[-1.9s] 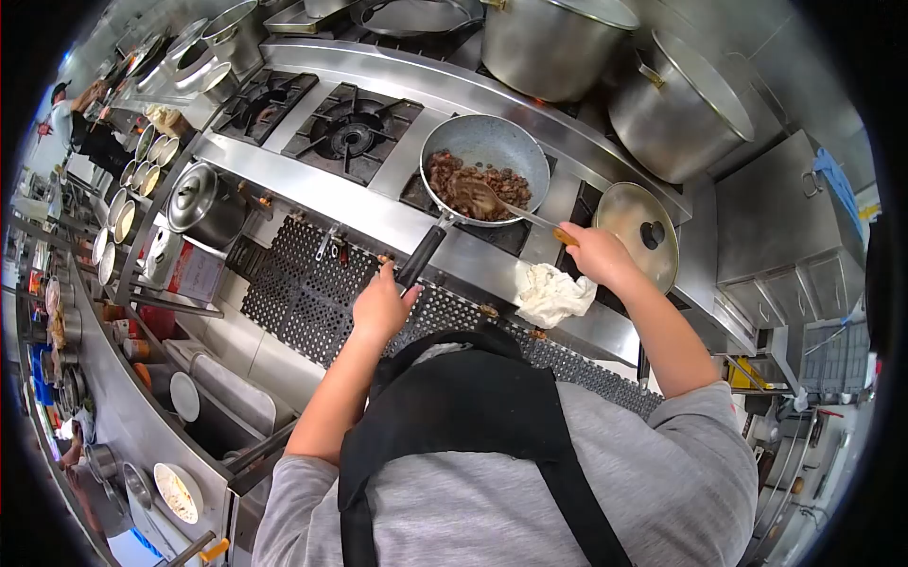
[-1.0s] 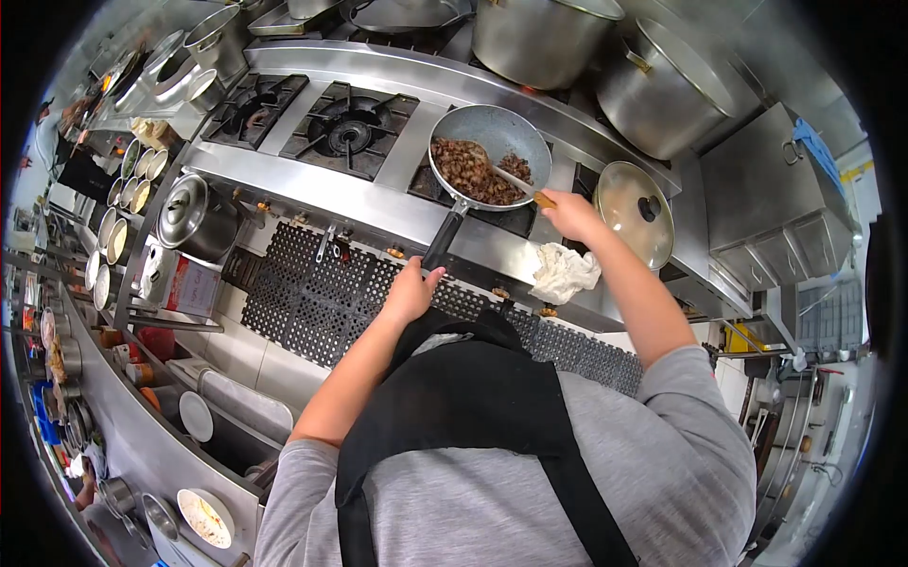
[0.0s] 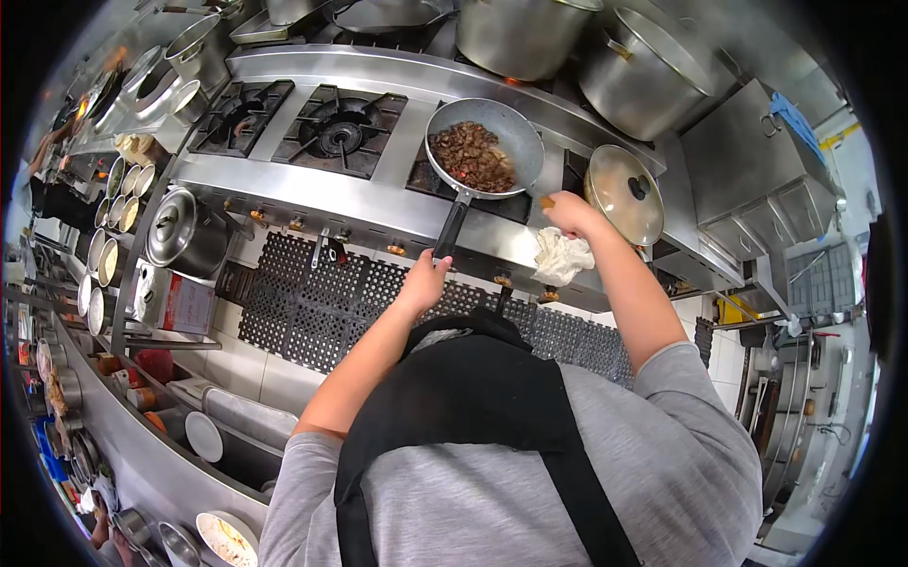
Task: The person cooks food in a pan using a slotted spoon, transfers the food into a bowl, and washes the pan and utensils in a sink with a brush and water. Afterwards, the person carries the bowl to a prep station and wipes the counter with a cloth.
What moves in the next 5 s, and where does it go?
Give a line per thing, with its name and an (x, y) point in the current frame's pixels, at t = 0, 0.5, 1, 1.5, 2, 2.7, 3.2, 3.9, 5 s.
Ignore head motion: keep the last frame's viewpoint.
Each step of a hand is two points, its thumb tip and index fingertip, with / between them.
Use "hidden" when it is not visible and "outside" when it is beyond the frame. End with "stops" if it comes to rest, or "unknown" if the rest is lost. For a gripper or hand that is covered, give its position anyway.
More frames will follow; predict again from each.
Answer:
slotted metal spoon with wooden handle: (516, 181) (508, 163) (541, 146) (506, 153) (533, 169) (497, 151) (536, 168) (538, 161) (538, 137)
right hand: (548, 214)/(550, 208) (540, 201)/(541, 190) (565, 183)/(566, 175) (541, 184)/(540, 171) (577, 206)/(573, 187) (526, 184)/(526, 180) (575, 202)/(572, 183) (561, 194)/(564, 184) (559, 180)/(561, 165)

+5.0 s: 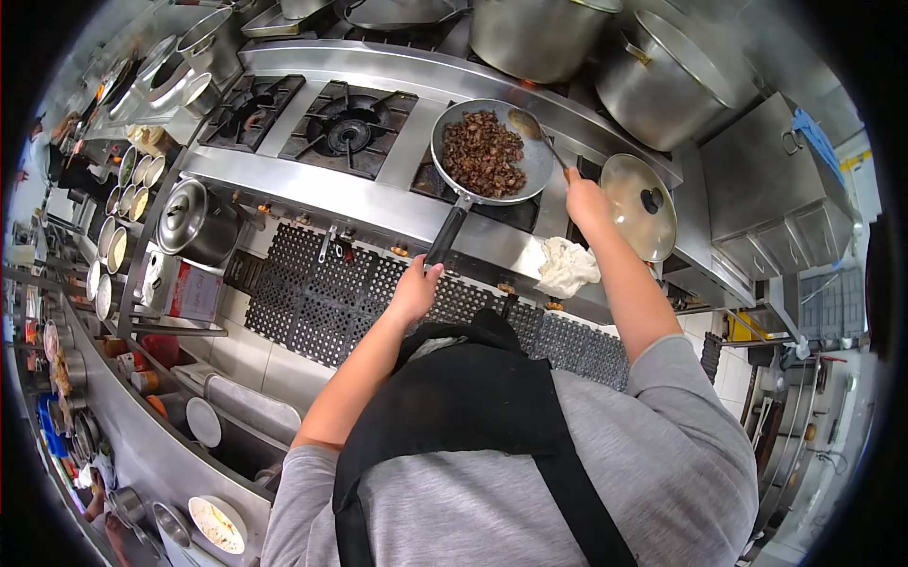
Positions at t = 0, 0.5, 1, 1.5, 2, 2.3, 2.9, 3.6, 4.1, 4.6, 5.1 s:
gray frying pan with black handle: (491, 153) (492, 152) (493, 153) (487, 154) (478, 151) (478, 151) (483, 166) (363, 415) (341, 563) outside (204, 454)
slotted metal spoon with wooden handle: (546, 145) (521, 153) (538, 181) (529, 168) (544, 160) (554, 177) (551, 181) (388, 364) (347, 493) (274, 553) (211, 397)
left hand: (443, 265)/(426, 257) (438, 266)/(423, 256) (438, 265)/(424, 257) (418, 257)/(423, 260) (401, 244)/(402, 249) (400, 249)/(394, 250) (486, 268)/(474, 282) (484, 468)/(479, 476) outside outside (315, 530)/(318, 534)
right hand: (566, 191)/(569, 175) (555, 186)/(554, 163) (583, 221)/(577, 197) (556, 220)/(563, 196) (570, 226)/(578, 204) (574, 245)/(583, 223) (582, 240)/(585, 216) (458, 344)/(430, 334) (431, 461)/(394, 457) (357, 537)/(319, 525) (290, 396)/(267, 372)

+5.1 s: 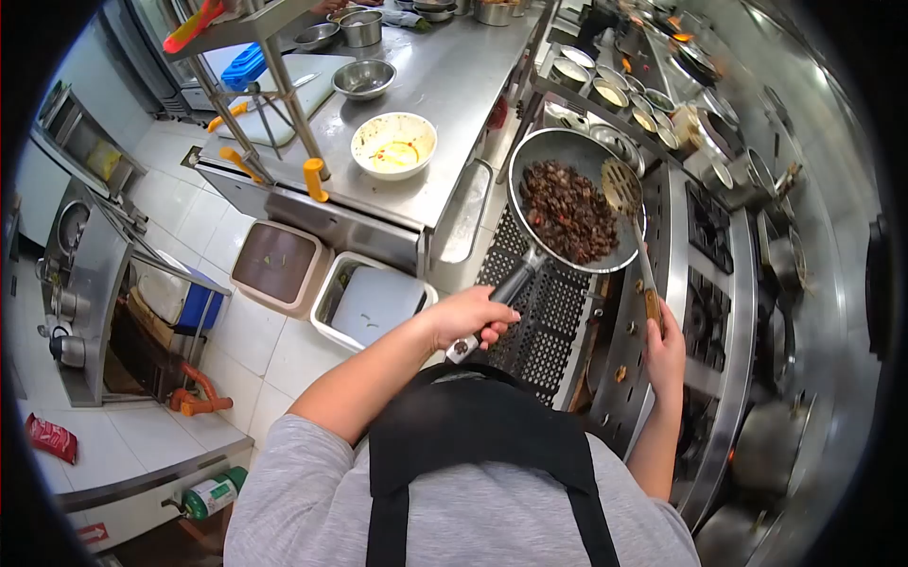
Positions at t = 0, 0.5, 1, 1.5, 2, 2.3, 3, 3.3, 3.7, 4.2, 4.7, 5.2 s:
gray frying pan with black handle: (575, 200) (527, 94) (439, 19) (444, 10) outside outside (453, 3) (447, 9) (434, 12) (434, 14) (436, 12) (443, 9)
slotted metal spoon with wooden handle: (637, 238) (636, 120) (482, 144) (468, 109) (501, 60) (523, 37) (482, 39) (491, 40) (494, 44) (484, 33) (498, 44) (492, 31)
white bowl: (393, 146) (393, 146) (393, 146) (417, 127) (455, 75) (457, 61) stops
left hand: (517, 315)/(506, 316) (493, 214)/(482, 216) (398, 103)/(381, 113) (407, 84)/(395, 90) (444, 60)/(437, 64) (449, 61)/(444, 64) (464, 70)/(457, 71) (465, 85)/(458, 86) (461, 93)/(453, 93) (454, 99)/(446, 101) (452, 95)/(443, 94) (449, 95)/(440, 95)
right hand: (651, 322)/(657, 301) (673, 207)/(662, 191) (544, 194)/(535, 177) (524, 146)/(510, 125) (535, 78)/(528, 69) (559, 58)/(552, 52) (515, 60)/(509, 52) (525, 63)/(518, 54) (530, 71)/(524, 59) (518, 58)/(513, 47) (535, 72)/(529, 59) (528, 60)/(520, 45)

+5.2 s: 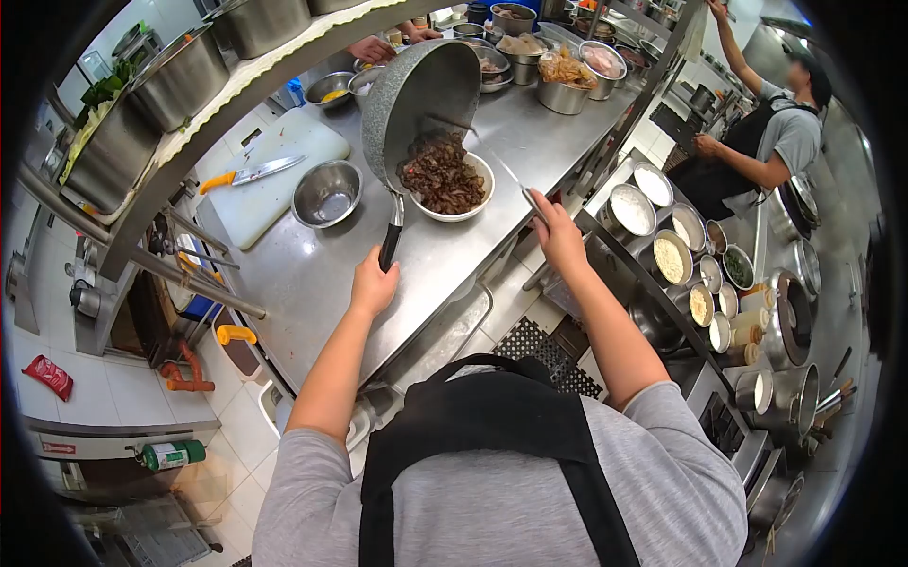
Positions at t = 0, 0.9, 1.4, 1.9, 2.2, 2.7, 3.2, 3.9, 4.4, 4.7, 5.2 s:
gray frying pan with black handle: (421, 116) (443, 104) (448, 105) (447, 98) (448, 83) (462, 329) outside outside outside outside hidden
slotted metal spoon with wooden handle: (497, 160) (496, 189) (534, 142) (498, 223) (491, 240) (580, 526) outside outside outside outside outside
left hand: (397, 264)/(387, 260) (390, 246)/(380, 237) (376, 249)/(369, 238) (368, 241)/(360, 231) (375, 238)/(368, 219) (363, 462)/(355, 456) outside outside outside outside unknown
right hand: (539, 222)/(534, 193) (542, 259)/(534, 228) (566, 214)/(564, 184) (535, 290)/(538, 262) (508, 309)/(505, 295) outside/(532, 549) outside (210, 560)/(208, 556) outside outside outside

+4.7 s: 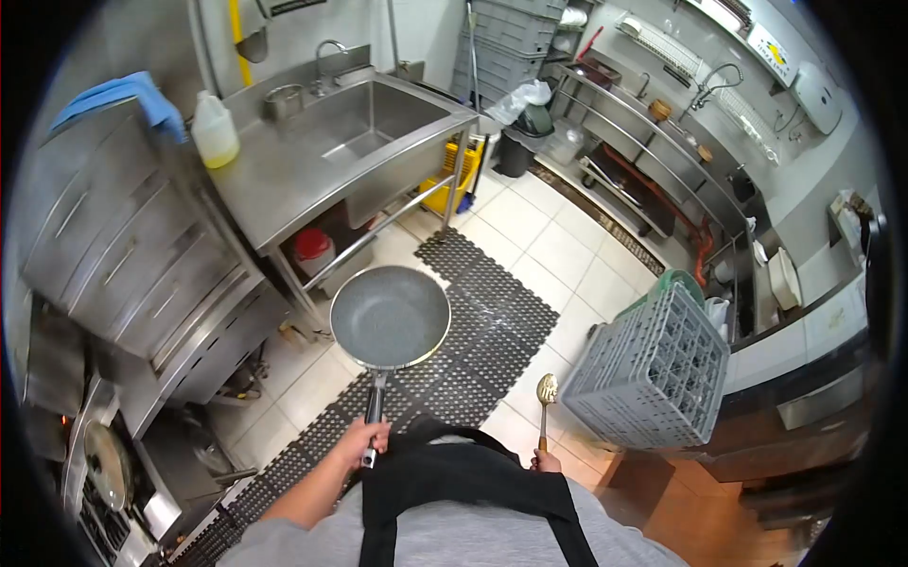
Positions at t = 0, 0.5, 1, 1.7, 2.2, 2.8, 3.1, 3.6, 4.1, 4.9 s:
gray frying pan with black handle: (390, 318) (409, 96) (354, 143) (356, 146) (356, 146) (356, 146) (356, 146) (356, 146) (358, 141) (355, 151)
slotted metal spoon with wooden handle: (545, 415) (576, 325) (483, 91) (415, 119) (407, 131) (371, 143) (367, 146) (372, 152) (373, 149) (367, 143)
left hand: (389, 426)/(383, 425) (411, 134)/(409, 139) (370, 148)/(368, 151) (336, 84)/(333, 84) (337, 91)/(337, 84) (342, 80)/(339, 75) (360, 134)/(353, 133) (387, 140)/(382, 138) (375, 131)/(381, 137) (382, 164)/(383, 170)
right hand: (535, 450)/(535, 456) (553, 354)/(553, 361) (492, 103)/(490, 105) (433, 109)/(433, 114) (427, 118)/(426, 124) (380, 129)/(382, 130) (380, 131)/(384, 131) (384, 139)/(389, 141) (383, 135)/(385, 137) outside

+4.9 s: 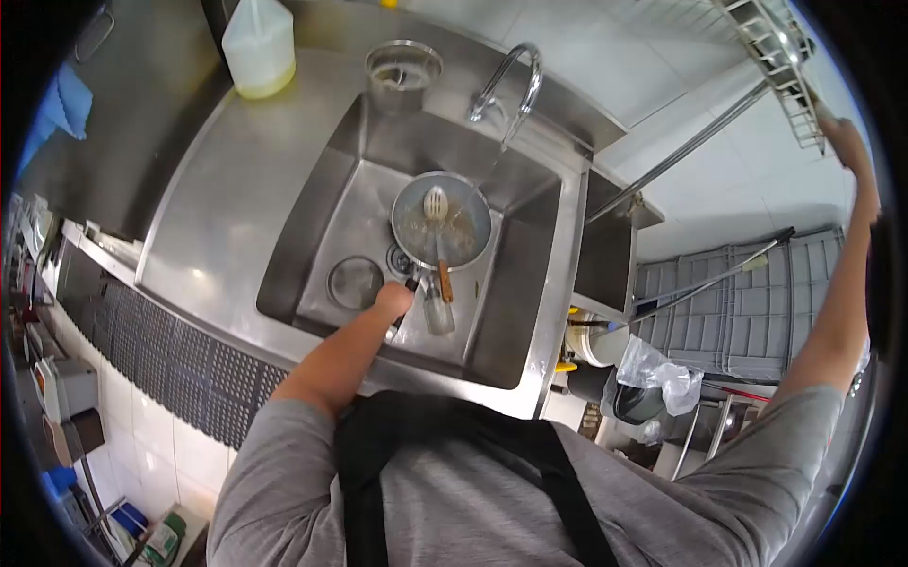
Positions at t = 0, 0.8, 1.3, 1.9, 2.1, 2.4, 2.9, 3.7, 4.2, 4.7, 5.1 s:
slotted metal spoon with wooden handle: (440, 245) (419, 246) (406, 238) (412, 225) (412, 238) (401, 245) (377, 235) (351, 234) (333, 236) (339, 231) (305, 198)
bamboo wok brush: (827, 120) (453, 240) (431, 239) (466, 201) (471, 235) (441, 241) (435, 245) (488, 234) (456, 262) (440, 216) (478, 222)
left hand: (409, 294)/(404, 298) (402, 269)/(394, 264) (378, 257)/(370, 261) (366, 257)/(378, 236) (364, 260)/(385, 240) (356, 265)/(379, 244) (329, 283)/(328, 271) (343, 287)/(343, 286) (318, 277)/(315, 287) (326, 270)/(323, 285) (272, 281)/(263, 275)
right hand: (820, 117)/(833, 142) (484, 297)/(483, 256) (462, 264)/(459, 235) (484, 251)/(490, 220) (475, 269)/(477, 241) (458, 283)/(461, 251) (460, 266)/(455, 244) (509, 257)/(497, 238) (475, 280)/(474, 255) (447, 239)/(455, 220) (493, 257)/(487, 232)

